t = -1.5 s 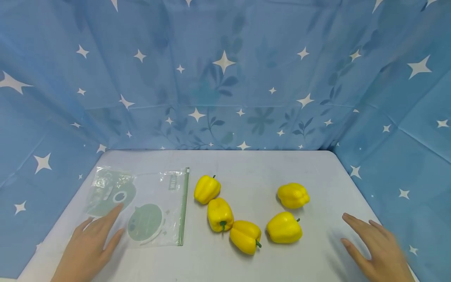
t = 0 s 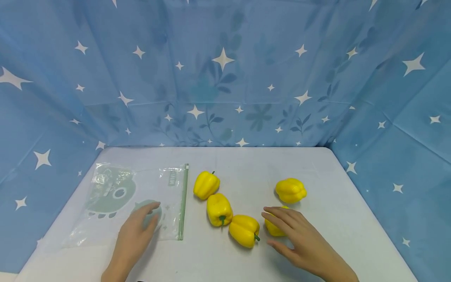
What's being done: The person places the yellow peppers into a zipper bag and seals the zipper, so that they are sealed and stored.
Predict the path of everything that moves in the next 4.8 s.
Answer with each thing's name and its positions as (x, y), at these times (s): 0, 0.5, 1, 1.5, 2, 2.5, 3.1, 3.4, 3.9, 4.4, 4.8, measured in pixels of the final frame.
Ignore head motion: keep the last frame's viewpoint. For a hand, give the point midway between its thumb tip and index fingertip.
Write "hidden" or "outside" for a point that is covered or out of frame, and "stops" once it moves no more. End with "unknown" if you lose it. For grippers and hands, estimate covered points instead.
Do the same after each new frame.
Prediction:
yellow bell pepper: (245, 231) (245, 231) (245, 231) (242, 230) (239, 236) (226, 240) (217, 230) (214, 223) (198, 220) (187, 214) (183, 211)
yellow bell pepper: (219, 210) (219, 210) (219, 210) (219, 210) (219, 210) (219, 210) (218, 200) (218, 196) stops
left hand: (161, 210) (176, 207) (183, 213) (183, 215) (176, 215) (175, 214) (176, 216) (177, 218) (177, 220) (174, 217) (171, 211)
right hand: (268, 230) (250, 232) (244, 238) (243, 240) (240, 245) (228, 249) (218, 238) (215, 230) (200, 226) (188, 219) (185, 214)

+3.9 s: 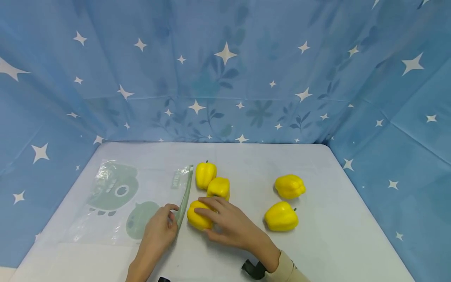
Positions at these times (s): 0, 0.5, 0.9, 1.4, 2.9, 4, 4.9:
yellow bell pepper: (201, 215) (190, 209) (185, 206) (179, 207) (173, 202) (172, 192) (171, 192)
left hand: (178, 216) (175, 212) (173, 207) (168, 205) (176, 208) (170, 211) (173, 209)
right hand: (202, 222) (190, 214) (186, 209) (180, 208) (180, 203) (180, 194) (181, 195)

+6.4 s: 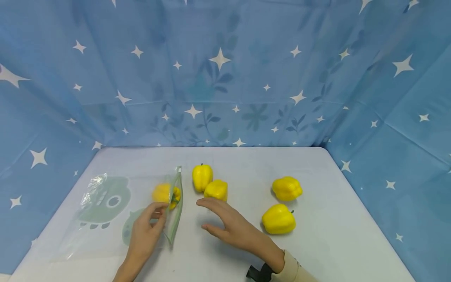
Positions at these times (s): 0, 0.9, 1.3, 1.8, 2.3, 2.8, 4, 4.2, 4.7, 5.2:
yellow bell pepper: (216, 193) (215, 194) (215, 195) (219, 195) (219, 196) (211, 204) (176, 212) (176, 212) (169, 212) (162, 210)
right hand: (202, 215) (214, 192) (214, 197) (221, 197) (219, 200) (212, 207) (177, 210) (173, 209) (175, 211) (170, 210)

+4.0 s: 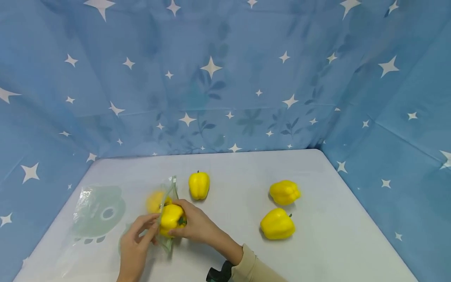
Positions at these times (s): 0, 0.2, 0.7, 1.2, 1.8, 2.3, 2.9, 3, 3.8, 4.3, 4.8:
yellow bell pepper: (172, 221) (171, 221) (164, 221) (158, 219) (154, 220) (147, 220) (141, 218) stops
right hand: (172, 218) (169, 218) (171, 219) (166, 219) (165, 222) (165, 222) (170, 211) (175, 206) (208, 181) (206, 184) (204, 187)

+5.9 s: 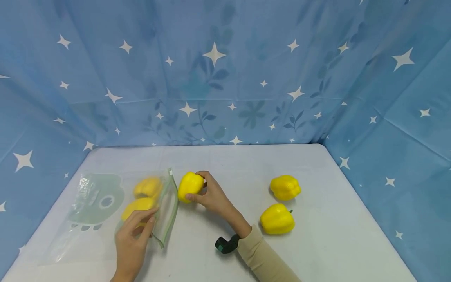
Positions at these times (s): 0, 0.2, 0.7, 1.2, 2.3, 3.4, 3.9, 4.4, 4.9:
yellow bell pepper: (190, 187) (186, 191) (173, 206) (168, 209) (148, 212) (145, 211) stops
right hand: (193, 186) (189, 188) (183, 196) (178, 206) (168, 217) (166, 220) (167, 222) (166, 222) (185, 220)

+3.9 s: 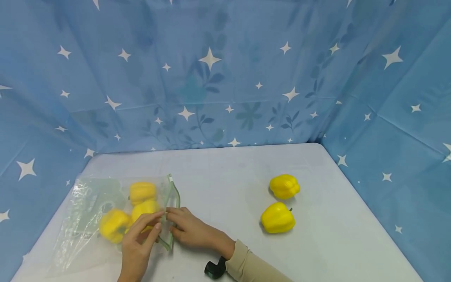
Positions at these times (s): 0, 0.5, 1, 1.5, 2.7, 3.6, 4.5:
yellow bell pepper: (278, 219) (278, 219) (278, 219) (278, 219) (278, 219) (277, 217) (263, 218)
right hand: (168, 224) (167, 223) (185, 221) (220, 222) (270, 215) (276, 220) (260, 213)

